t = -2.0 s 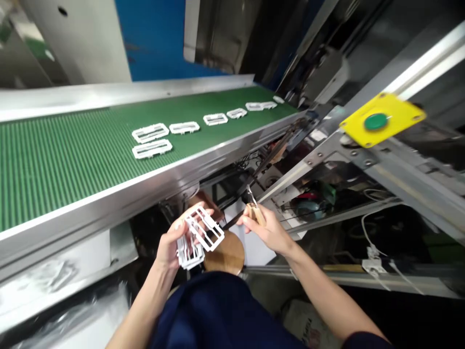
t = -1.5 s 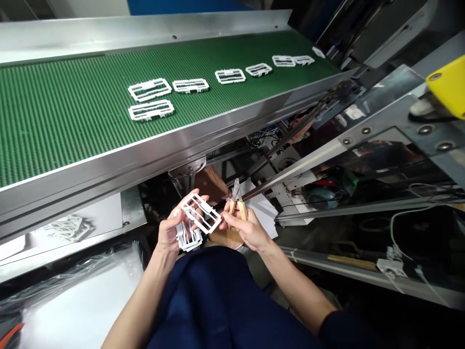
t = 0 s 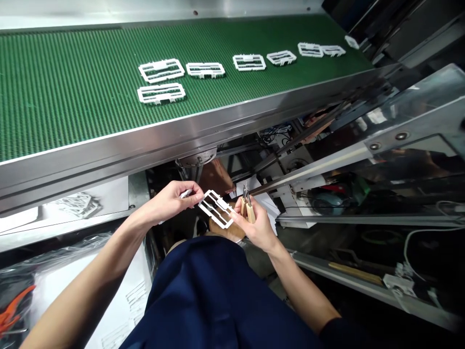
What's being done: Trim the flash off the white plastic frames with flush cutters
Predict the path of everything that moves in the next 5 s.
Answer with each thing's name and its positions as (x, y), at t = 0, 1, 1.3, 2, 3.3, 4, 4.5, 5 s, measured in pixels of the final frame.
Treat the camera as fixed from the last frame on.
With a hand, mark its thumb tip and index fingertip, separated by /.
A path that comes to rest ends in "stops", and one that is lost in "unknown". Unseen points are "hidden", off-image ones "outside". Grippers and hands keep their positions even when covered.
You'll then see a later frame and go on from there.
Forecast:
flush cutters with tan handles: (247, 205) (226, 212) (223, 236) (232, 240) (223, 226) (229, 208) (238, 199) (235, 202)
stack of white plastic frames: (186, 194) (178, 216) (185, 234) (195, 234) (193, 225) (192, 226) (196, 222) (198, 221)
white plastic frame: (217, 208) (202, 227) (201, 255) (206, 257) (207, 250) (213, 221) (220, 216) (215, 214)
left hand: (205, 195)/(200, 202) (200, 203)/(200, 209) (204, 229)/(199, 241) (207, 236)/(201, 244) (208, 230)/(208, 218) (215, 206)/(211, 209) (198, 192)/(209, 197) (190, 190)/(206, 194)
right hand: (233, 214)/(237, 211) (215, 233)/(221, 227) (218, 250)/(217, 243) (250, 242)/(241, 235) (211, 246)/(218, 238) (217, 221)/(222, 221) (225, 214)/(231, 210) (220, 213)/(227, 212)

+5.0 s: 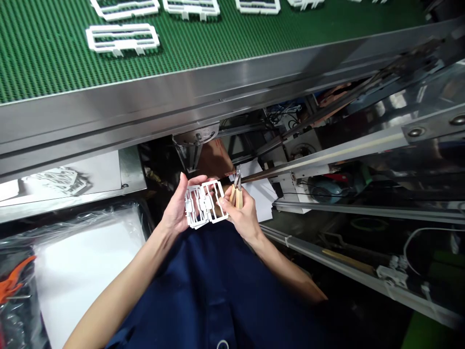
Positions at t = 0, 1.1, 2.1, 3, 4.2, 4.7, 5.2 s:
flush cutters with tan handles: (237, 189) outside (188, 182) (214, 171) (207, 192) (207, 222) (216, 234)
stack of white plastic frames: (195, 207) (180, 231) (127, 239) (154, 206) (159, 208) (165, 237) (172, 235)
white plastic frame: (123, 39) (123, 39) (167, 214) (193, 202) (196, 222) (187, 257) (188, 260)
left hand: (186, 173)/(205, 178) (188, 209)/(190, 215) (160, 201)/(161, 211) (181, 182)/(185, 178) (190, 202)/(185, 208) (188, 234)/(188, 245) (187, 233)/(185, 243)
right hand: (220, 199)/(227, 199) (128, 42)/(149, 44) (189, 216)/(175, 185) (201, 195)/(208, 184) (201, 211)/(205, 204) (198, 245)/(200, 233) (229, 236)/(220, 231)

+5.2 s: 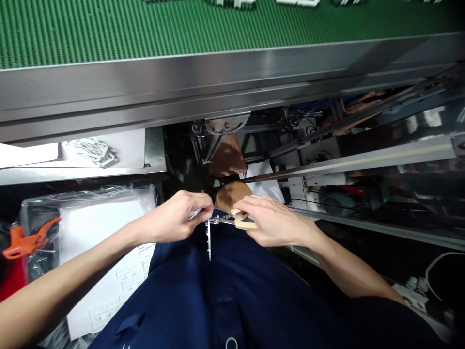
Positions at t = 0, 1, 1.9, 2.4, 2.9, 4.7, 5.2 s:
flush cutters with tan handles: (235, 220) (223, 210) (234, 202) (238, 205) (236, 197) hidden hidden
stack of white plastic frames: (196, 213) (197, 207) (192, 220) (193, 225) (193, 220) hidden hidden
white plastic frame: (209, 238) (212, 233) (203, 218) (204, 223) (205, 217) hidden hidden
left hand: (210, 213)/(207, 223) (217, 210)/(212, 217) (196, 195)/(214, 195) (200, 204)/(217, 201) (201, 195)/(216, 194) unknown
right hand: (247, 225)/(239, 218) (215, 231)/(215, 217) (232, 209)/(231, 198) (242, 209)/(239, 202) (241, 200)/(244, 201) (270, 142)/(268, 139) unknown

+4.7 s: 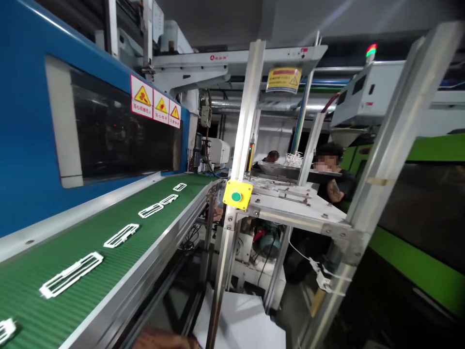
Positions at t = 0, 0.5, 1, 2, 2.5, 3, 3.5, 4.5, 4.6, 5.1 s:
white plastic frame: (4, 332) (4, 332) outside outside outside outside outside outside outside outside

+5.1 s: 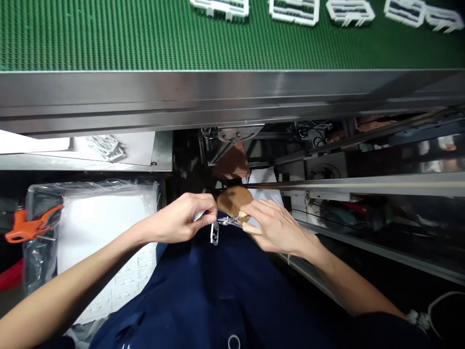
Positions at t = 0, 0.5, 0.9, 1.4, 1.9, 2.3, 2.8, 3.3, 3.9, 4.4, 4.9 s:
flush cutters with tan handles: (240, 223) (244, 226) (244, 227) (237, 209) (249, 193) (252, 191) (245, 194) (246, 180) (128, 156) (122, 141) (117, 127)
stack of white plastic frames: (198, 215) (205, 214) (208, 217) (205, 211) (204, 220) (199, 218) (207, 209) (185, 210) (36, 182) outside outside
white plastic frame: (214, 232) (218, 234) (220, 237) (218, 232) (230, 209) (217, 207) (226, 197) (229, 187) hidden hidden hidden
left hand: (218, 216)/(213, 225) (222, 217)/(216, 226) (225, 219)/(219, 227) (225, 214)/(221, 220) (222, 197)/(231, 189) (205, 191)/(219, 183) (230, 183)/(228, 176) (188, 181)/(194, 175) outside outside (98, 267)/(102, 263)
right hand: (249, 225)/(244, 219) (258, 227)/(254, 220) (266, 224)/(257, 225) (229, 228)/(230, 217) (232, 200)/(240, 199) (240, 195)/(239, 197) (225, 208)/(233, 198) (240, 186)/(226, 186) (107, 164)/(115, 157) unknown

